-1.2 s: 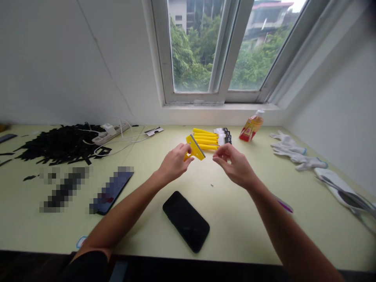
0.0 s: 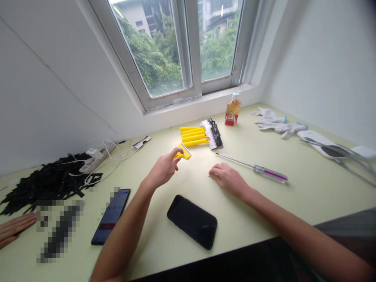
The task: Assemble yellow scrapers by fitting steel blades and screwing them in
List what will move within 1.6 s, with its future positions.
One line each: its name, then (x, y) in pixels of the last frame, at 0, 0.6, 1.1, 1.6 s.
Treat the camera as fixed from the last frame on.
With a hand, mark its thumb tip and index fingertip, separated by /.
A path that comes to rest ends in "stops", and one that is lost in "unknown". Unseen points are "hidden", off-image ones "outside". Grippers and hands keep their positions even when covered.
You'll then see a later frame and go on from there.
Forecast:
yellow scraper: (180, 155) (169, 169) (169, 168) (174, 174)
left hand: (181, 159)/(183, 155) (179, 156)/(178, 152) (176, 155)/(175, 151) (181, 156)/(181, 153)
right hand: (213, 177)/(210, 178) (206, 182)/(201, 180) (206, 177)/(202, 181) (187, 152)/(186, 154)

